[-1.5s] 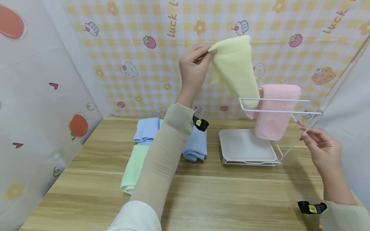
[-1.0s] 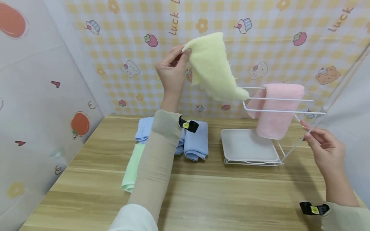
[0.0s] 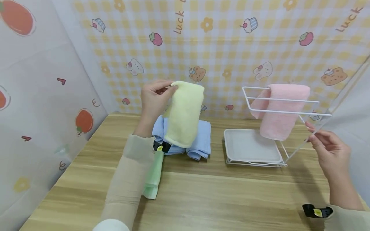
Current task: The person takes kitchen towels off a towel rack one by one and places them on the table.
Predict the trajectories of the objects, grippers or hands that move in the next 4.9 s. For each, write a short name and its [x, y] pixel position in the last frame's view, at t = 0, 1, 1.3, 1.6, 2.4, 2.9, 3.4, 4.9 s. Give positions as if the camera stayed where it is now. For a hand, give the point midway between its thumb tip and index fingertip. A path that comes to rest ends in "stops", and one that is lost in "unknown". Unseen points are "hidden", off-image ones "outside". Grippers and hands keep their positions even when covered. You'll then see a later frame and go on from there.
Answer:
yellow towel: [184, 114] [176, 156] [178, 166] [180, 171] [173, 167] [177, 168] stops
left hand: [173, 84] [163, 123] [165, 134] [167, 139] [160, 138] [163, 142] [164, 142] [173, 130]

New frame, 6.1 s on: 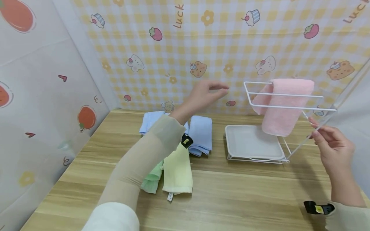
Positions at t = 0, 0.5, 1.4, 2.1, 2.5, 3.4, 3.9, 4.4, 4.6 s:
pink towel: [287, 107] [287, 107] [287, 107] [286, 108] [285, 107] [279, 104] [284, 95] [279, 85] [276, 81]
left hand: [228, 89] [255, 79] [282, 82] [277, 90] [275, 89] [274, 83] [268, 76] [265, 64] [261, 60]

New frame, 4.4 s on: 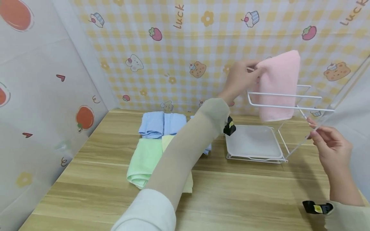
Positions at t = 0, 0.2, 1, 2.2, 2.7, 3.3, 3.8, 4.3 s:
pink towel: [278, 86] [275, 81] [261, 71] [209, 73] [203, 99] [208, 138] [214, 163] [206, 169]
left hand: [264, 65] [261, 61] [240, 56] [189, 59] [188, 82] [197, 117] [204, 140] [198, 146]

